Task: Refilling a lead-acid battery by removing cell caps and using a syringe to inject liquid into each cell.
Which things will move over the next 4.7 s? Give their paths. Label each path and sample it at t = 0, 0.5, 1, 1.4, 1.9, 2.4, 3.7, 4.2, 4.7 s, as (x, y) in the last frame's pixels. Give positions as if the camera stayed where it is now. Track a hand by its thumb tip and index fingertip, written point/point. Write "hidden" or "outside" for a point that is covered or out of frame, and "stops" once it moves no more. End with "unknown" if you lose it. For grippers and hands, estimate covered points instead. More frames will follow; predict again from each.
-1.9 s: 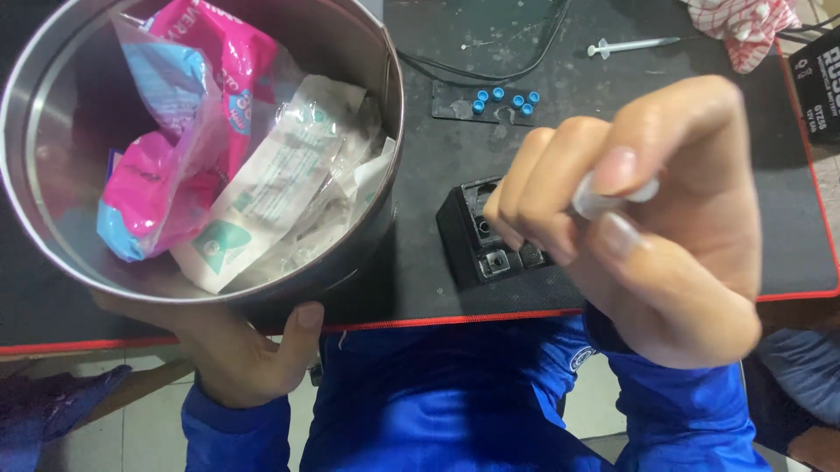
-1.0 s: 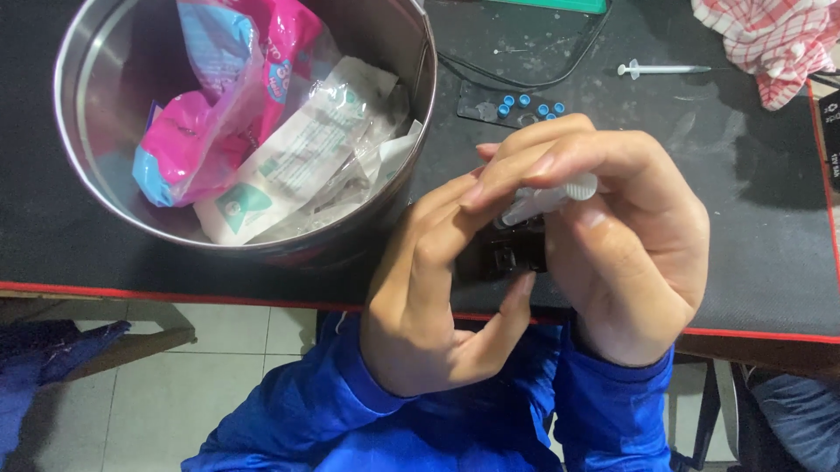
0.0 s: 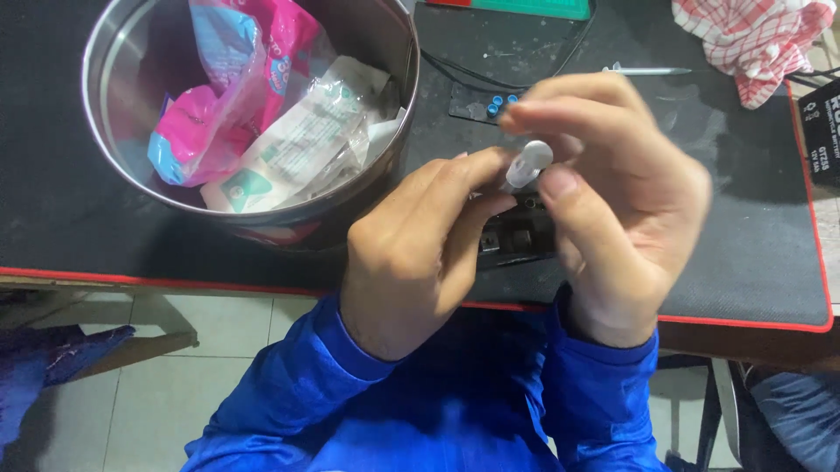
left hand: (499, 189)/(514, 162) (497, 186)/(513, 165) (482, 183)/(506, 173) (485, 184)/(503, 175) (486, 188)/(504, 177) (479, 186)/(500, 176) (482, 190)/(503, 171) (455, 201)/(496, 164) (447, 236)/(486, 193)
right hand: (550, 173)/(525, 113) (547, 153)/(530, 182) (607, 137)/(573, 149) (625, 141)/(598, 140) (601, 130)/(577, 112) (643, 116)/(615, 86) (524, 134)/(529, 145) (521, 155)/(509, 134) (566, 165)/(541, 130)

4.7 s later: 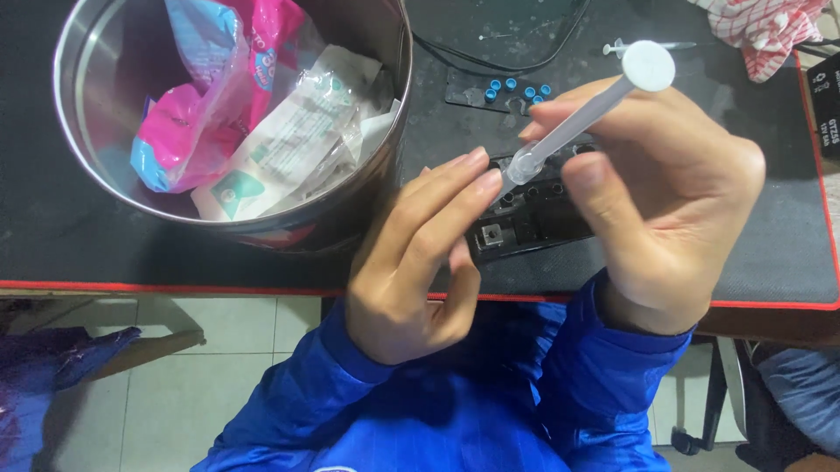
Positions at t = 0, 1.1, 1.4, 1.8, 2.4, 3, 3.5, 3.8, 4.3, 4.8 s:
large clear syringe with white plunger and blue needle hub: (532, 157) (548, 151) (544, 153) (540, 155) (536, 139) stops
left hand: (449, 232)/(489, 187) (481, 227)/(544, 189) (484, 230)/(550, 185) (487, 222)/(548, 180) (464, 206)/(528, 165) (502, 183)/(501, 148) (491, 185)/(511, 156) (482, 195)/(498, 154) (489, 188)/(501, 160) (483, 204)/(488, 168)
right hand: (574, 155)/(545, 117) (554, 165)/(568, 168) (546, 171)/(560, 172) (519, 169)/(552, 141) (508, 176)/(561, 131) (548, 130)/(557, 97) (548, 126)/(563, 114) (524, 149)/(522, 140) (520, 143)/(533, 139) (538, 138)/(509, 141)

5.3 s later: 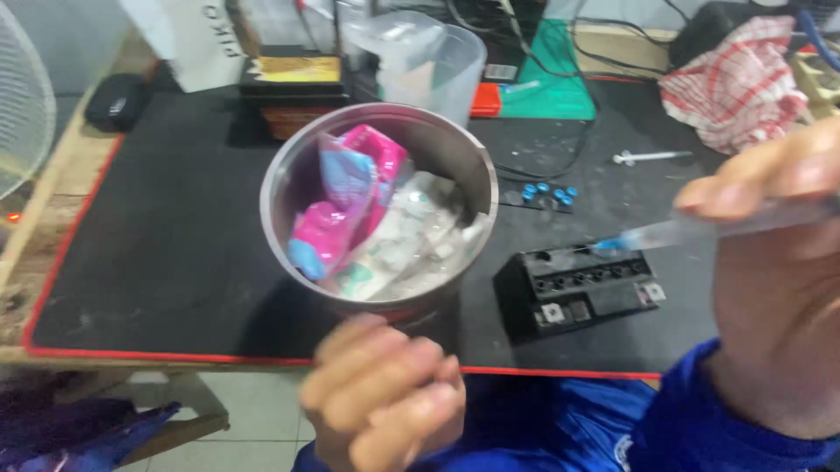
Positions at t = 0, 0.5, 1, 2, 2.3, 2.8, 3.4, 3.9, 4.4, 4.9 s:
large clear syringe with white plunger and blue needle hub: (722, 224) (563, 129) (544, 221) (459, 213) (455, 200) (445, 226) (425, 286) (441, 293) (457, 341) (473, 324)
left hand: (456, 375)/(436, 389) (419, 315)/(359, 276) (409, 323)/(359, 282) (413, 318)/(362, 279) (415, 317)/(361, 280) (407, 330)/(354, 275) (383, 274)/(400, 242) (429, 245)/(415, 263) (407, 256)/(400, 328) (442, 395)/(438, 316)
right hand: outside/(809, 206) (655, 84)/(629, 71) (500, 187)/(533, 202) (481, 216)/(482, 230) (491, 210)/(456, 187) (470, 234)/(465, 160) (437, 283)/(485, 241) (435, 267)/(478, 253) (488, 318)/(409, 268) (485, 234)/(446, 237)

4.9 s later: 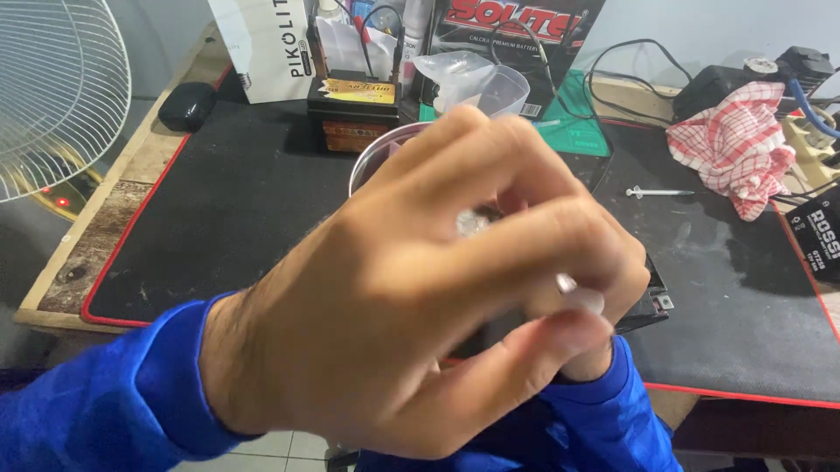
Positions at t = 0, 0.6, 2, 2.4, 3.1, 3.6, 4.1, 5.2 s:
large clear syringe with white plunger and blue needle hub: (558, 282) (532, 237) (607, 248) (577, 233) hidden hidden hidden hidden
left hand: (588, 286)/(576, 240) (614, 278)/(610, 269) (611, 219)/(603, 242) (644, 257)/(624, 264) (606, 196)/(574, 242) (592, 214)/(584, 222) (568, 202)/(548, 214) (546, 197)/(523, 221)
right hand: (547, 226)/(515, 226) (530, 239)/(542, 254) (525, 250)/(560, 299) (534, 231)/(550, 273) (526, 217)/(544, 275) (523, 220)/(543, 280) (540, 213)/(539, 282) (502, 220)/(529, 291)

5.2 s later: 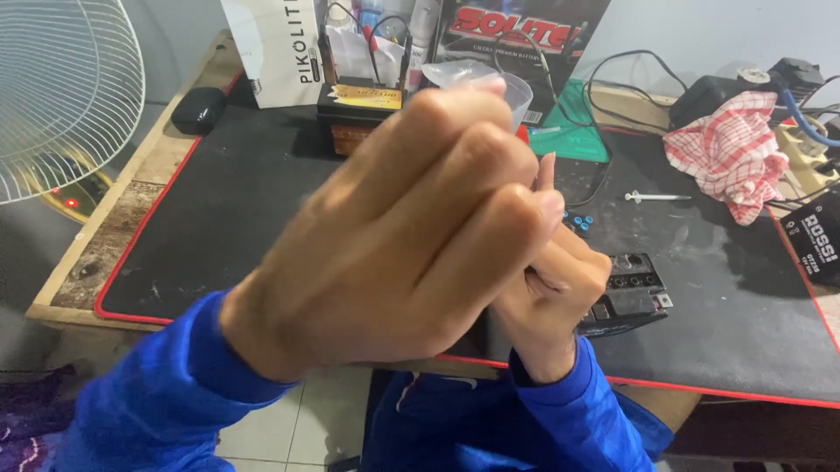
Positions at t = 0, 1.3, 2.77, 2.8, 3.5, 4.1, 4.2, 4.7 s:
large clear syringe with white plunger and blue needle hub: hidden hidden hidden hidden (511, 234) (494, 227) (503, 229) (567, 229)
left hand: (544, 194)/(523, 218) (546, 239)/(545, 254) (526, 243)/(522, 234) (525, 240)/(520, 234) (520, 252)/(526, 249) (532, 259)/(540, 257) (566, 268)/(557, 261) (504, 233)/(516, 228)
right hand: (503, 222)/(529, 291) (510, 229)/(512, 281) (521, 222)/(519, 279) (519, 222)/(511, 274) (513, 221)/(498, 265) (507, 228)/(518, 281) (507, 224)/(511, 273) (510, 212)/(502, 261)

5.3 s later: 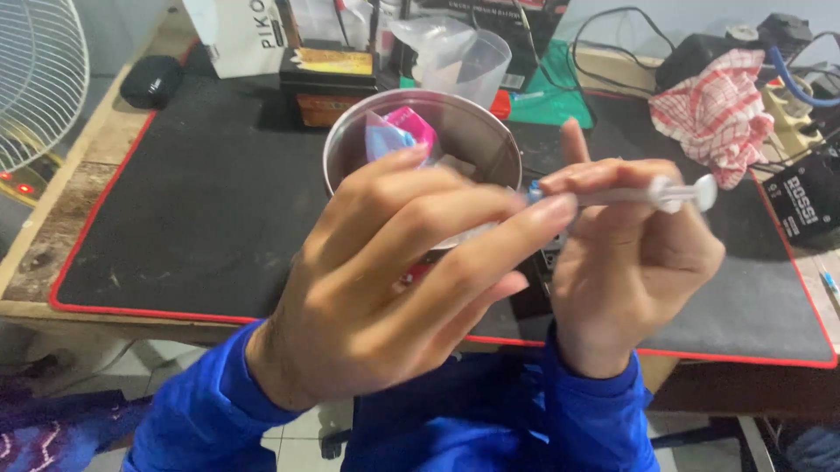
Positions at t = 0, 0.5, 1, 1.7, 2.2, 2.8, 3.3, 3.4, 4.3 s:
large clear syringe with white plunger and blue needle hub: (623, 195) (754, 232) (684, 216) (630, 215) (620, 203) (617, 204) (617, 209) (618, 207) hidden
left hand: (516, 267)/(553, 207) (613, 239)/(647, 197) (599, 267)/(626, 246) (597, 244)/(633, 211) (614, 232)/(640, 193) (618, 216)/(636, 195) (618, 215)/(633, 205) (615, 211)/(631, 206) (610, 202)/(633, 207)
right hand: (633, 197)/(604, 178) (784, 239)/(763, 204) (699, 221)/(658, 199) (608, 217)/(589, 206) (591, 216)/(583, 238) (591, 219)/(588, 247) (588, 220)/(580, 240) (587, 222)/(585, 248) (584, 222)/(593, 255)

